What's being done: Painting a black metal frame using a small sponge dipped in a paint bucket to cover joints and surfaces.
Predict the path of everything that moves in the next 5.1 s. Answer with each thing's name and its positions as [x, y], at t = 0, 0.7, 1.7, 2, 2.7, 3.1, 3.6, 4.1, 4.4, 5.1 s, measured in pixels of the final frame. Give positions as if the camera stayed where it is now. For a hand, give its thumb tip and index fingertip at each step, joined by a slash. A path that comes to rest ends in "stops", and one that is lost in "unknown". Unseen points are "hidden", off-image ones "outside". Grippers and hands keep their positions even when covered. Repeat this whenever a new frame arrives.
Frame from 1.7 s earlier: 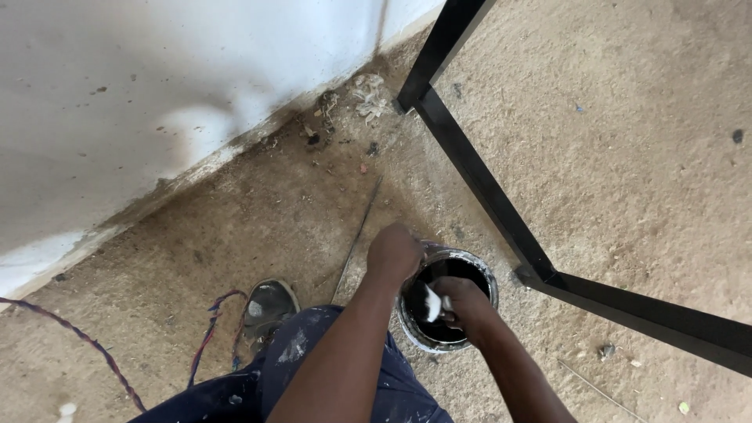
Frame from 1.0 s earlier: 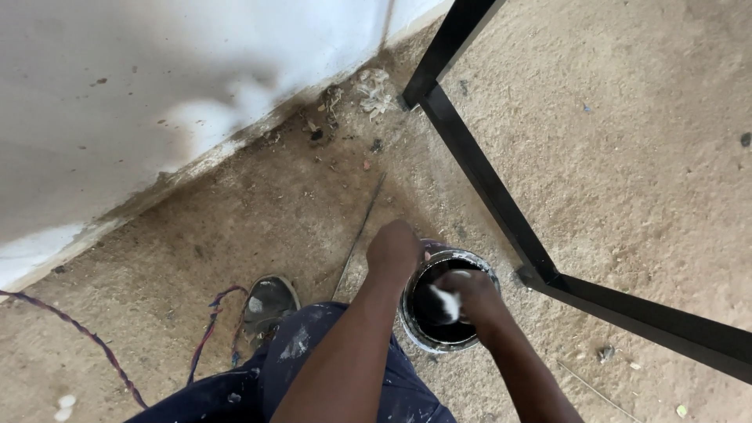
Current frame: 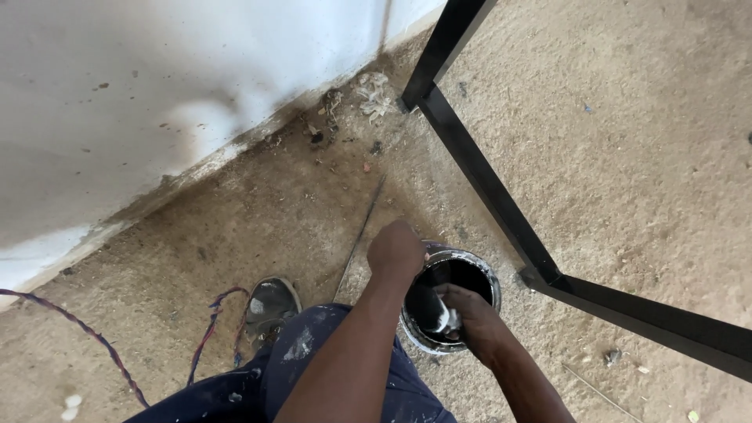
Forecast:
small paint-soaked white sponge: [435, 313] [442, 308] [433, 300] [437, 304] [441, 299] [439, 282] [444, 298] [432, 300] [439, 305] [490, 306]
left hand: [414, 247]/[414, 252] [413, 248]/[415, 252] [413, 247]/[416, 254] [411, 249]/[416, 255] [418, 247]/[419, 257] [419, 249]/[418, 254] [422, 248]/[419, 253] [422, 248]/[423, 259] [417, 247]/[422, 257] [426, 259]/[425, 261]
right hand: [443, 298]/[427, 299] [443, 285]/[438, 293] [445, 287]/[433, 293] [448, 302]/[437, 300] [442, 289]/[448, 287] [435, 284]/[443, 285] [449, 284]/[453, 290] [441, 291]/[434, 295] [448, 280]/[435, 292] [507, 293]/[490, 303]

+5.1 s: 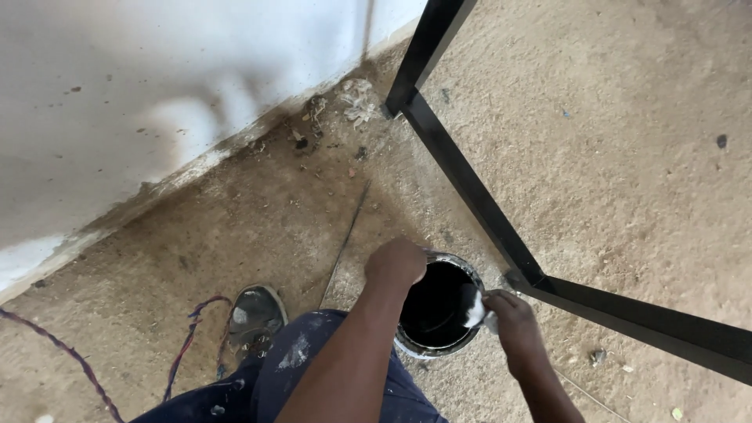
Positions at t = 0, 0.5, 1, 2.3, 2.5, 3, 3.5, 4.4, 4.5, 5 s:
small paint-soaked white sponge: [472, 308] [453, 282] [441, 244] [461, 136] [531, 0] outside outside hidden hidden hidden
purple can of black paint: [437, 305] [434, 293] [418, 220] stops
left hand: [410, 263]/[409, 265] [417, 247]/[412, 260] [394, 204]/[391, 213] outside outside outside outside outside outside outside
right hand: [489, 295]/[473, 305] [464, 281]/[454, 278] [458, 233]/[446, 238] [485, 109]/[447, 116] outside/[539, 1] outside outside outside outside [383, 53]/[385, 61]

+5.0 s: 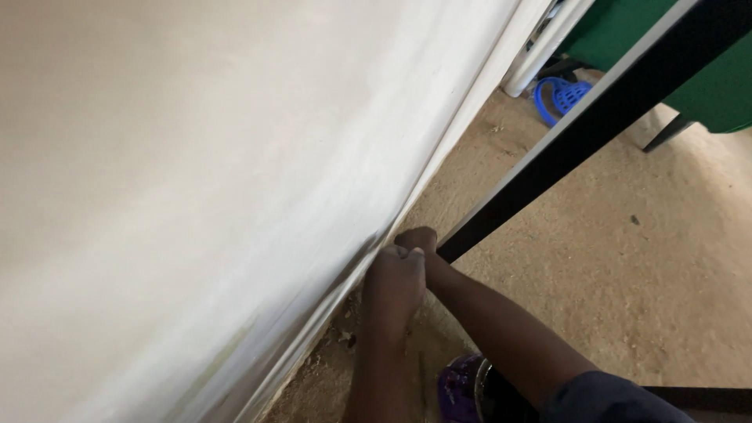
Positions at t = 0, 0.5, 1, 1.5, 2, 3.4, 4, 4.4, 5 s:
small paint-soaked white sponge: hidden [447, 238] outside outside hidden hidden hidden hidden hidden
left hand: [416, 252]/[418, 259] [424, 224]/[432, 240] [522, 178]/[502, 161] unknown
right hand: [408, 252]/[410, 256] [439, 263]/[448, 266] outside outside unknown

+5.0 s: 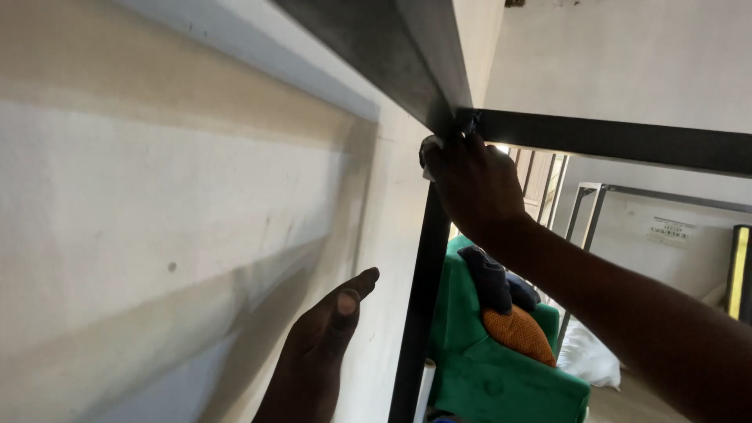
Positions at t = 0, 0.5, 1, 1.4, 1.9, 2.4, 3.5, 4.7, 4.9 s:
small paint-soaked white sponge: [429, 156] [460, 152] [489, 177] outside outside outside outside outside outside
left hand: [351, 295]/[374, 272] [365, 238]/[383, 236] [374, 226]/[380, 244] [386, 322]/[397, 335] outside outside outside outside outside
right hand: [436, 164]/[438, 157] [467, 167]/[455, 157] [493, 176]/[508, 169] outside outside outside outside outside outside

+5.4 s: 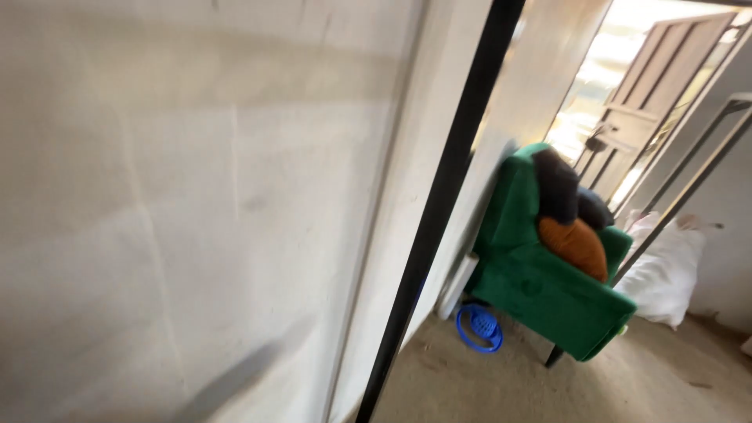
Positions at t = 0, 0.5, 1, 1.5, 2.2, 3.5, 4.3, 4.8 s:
small paint-soaked white sponge: outside [541, 225] outside [445, 128] [428, 226] [554, 85] [432, 337] [497, 148]

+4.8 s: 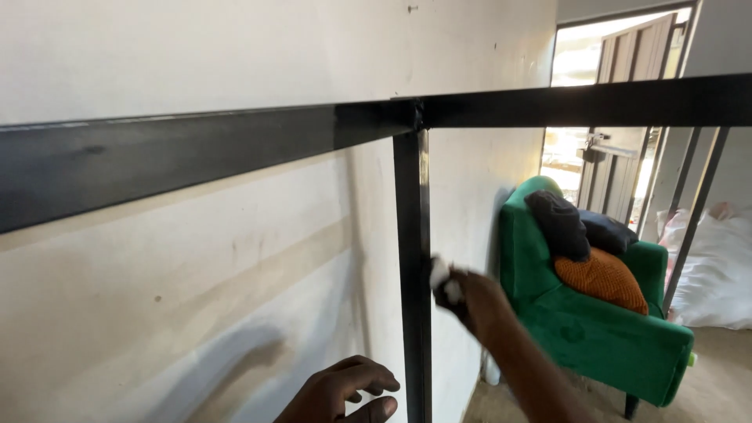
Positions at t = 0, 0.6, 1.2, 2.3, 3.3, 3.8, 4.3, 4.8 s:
small paint-soaked white sponge: [442, 280] [399, 189] [405, 185] [397, 142] [425, 257] [439, 312] [412, 120] [421, 111]
left hand: [393, 402]/[397, 390] [409, 379]/[418, 367] [358, 352]/[370, 341] [310, 292]/[325, 283] [304, 297]/[313, 297] [335, 308]/[351, 312] [356, 248]/[369, 249] [350, 238]/[364, 245]
right hand: [449, 271]/[444, 275] [420, 181]/[409, 182] [413, 165]/[404, 164] [399, 173]/[399, 160] [385, 307]/[392, 315] [443, 313]/[441, 293] [429, 117]/[411, 114] [433, 110]/[424, 105]

